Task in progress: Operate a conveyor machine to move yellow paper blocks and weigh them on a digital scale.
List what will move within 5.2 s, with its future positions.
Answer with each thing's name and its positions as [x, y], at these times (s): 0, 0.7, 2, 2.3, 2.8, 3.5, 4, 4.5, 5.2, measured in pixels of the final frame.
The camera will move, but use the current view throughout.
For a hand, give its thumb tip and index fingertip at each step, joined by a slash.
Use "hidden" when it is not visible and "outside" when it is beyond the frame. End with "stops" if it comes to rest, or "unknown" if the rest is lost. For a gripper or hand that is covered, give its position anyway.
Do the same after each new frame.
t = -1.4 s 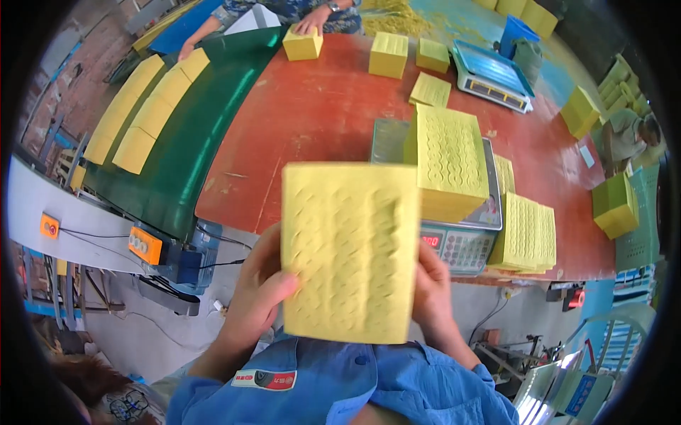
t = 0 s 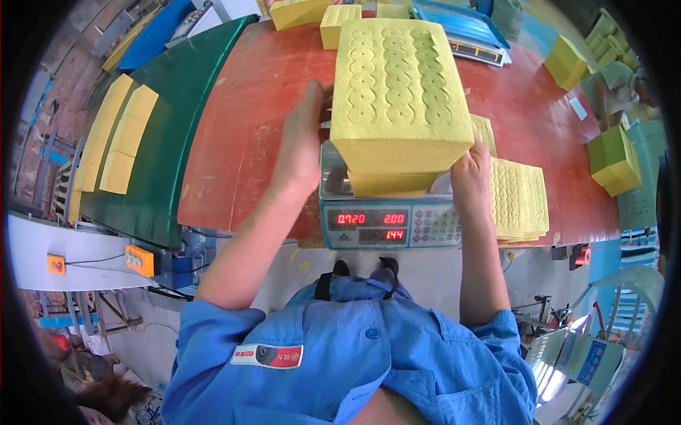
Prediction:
yellow embossed paper block: [398, 98] [402, 99] [387, 97] [387, 97] [422, 131] [416, 155] [534, 204] [599, 195] [595, 153]
second yellow embossed paper block: [392, 181] [393, 179] [397, 185] [397, 185] [399, 212] hidden hidden hidden hidden
left hand: [321, 86]/[350, 87] [305, 123]/[328, 107] [319, 228]/[341, 211] [292, 94]/[296, 68] [376, 106]/[402, 103] [383, 131]/[406, 127] [572, 180]/[546, 164] [619, 182]/[606, 168] [605, 147]/[593, 139]
right hand: [453, 124]/[439, 122] [478, 141]/[463, 123] [461, 240]/[449, 231] [456, 208]/[446, 196] [445, 204]/[436, 188] [439, 220]/[425, 208] [522, 257]/[508, 234] [586, 220]/[576, 209] [592, 188]/[591, 184]

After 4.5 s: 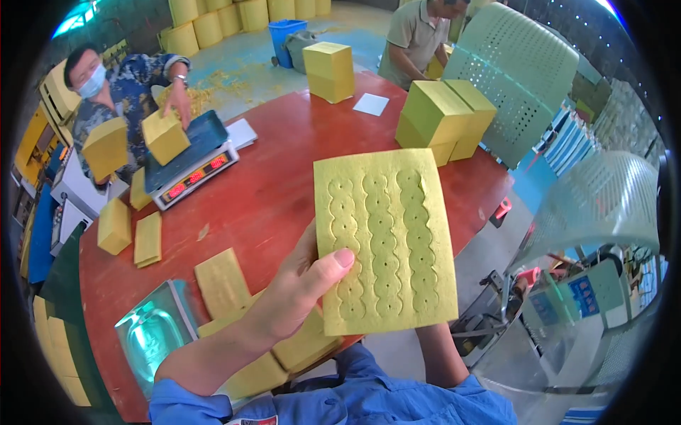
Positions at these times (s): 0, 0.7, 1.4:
yellow embossed paper block: [385, 242] [399, 148] [405, 112]
left hand: [350, 252]/[352, 216] [394, 138]/[381, 139] [400, 110]/[390, 113]
right hand: [415, 257]/[396, 251] [430, 182]/[427, 177] [410, 178]/[412, 179]

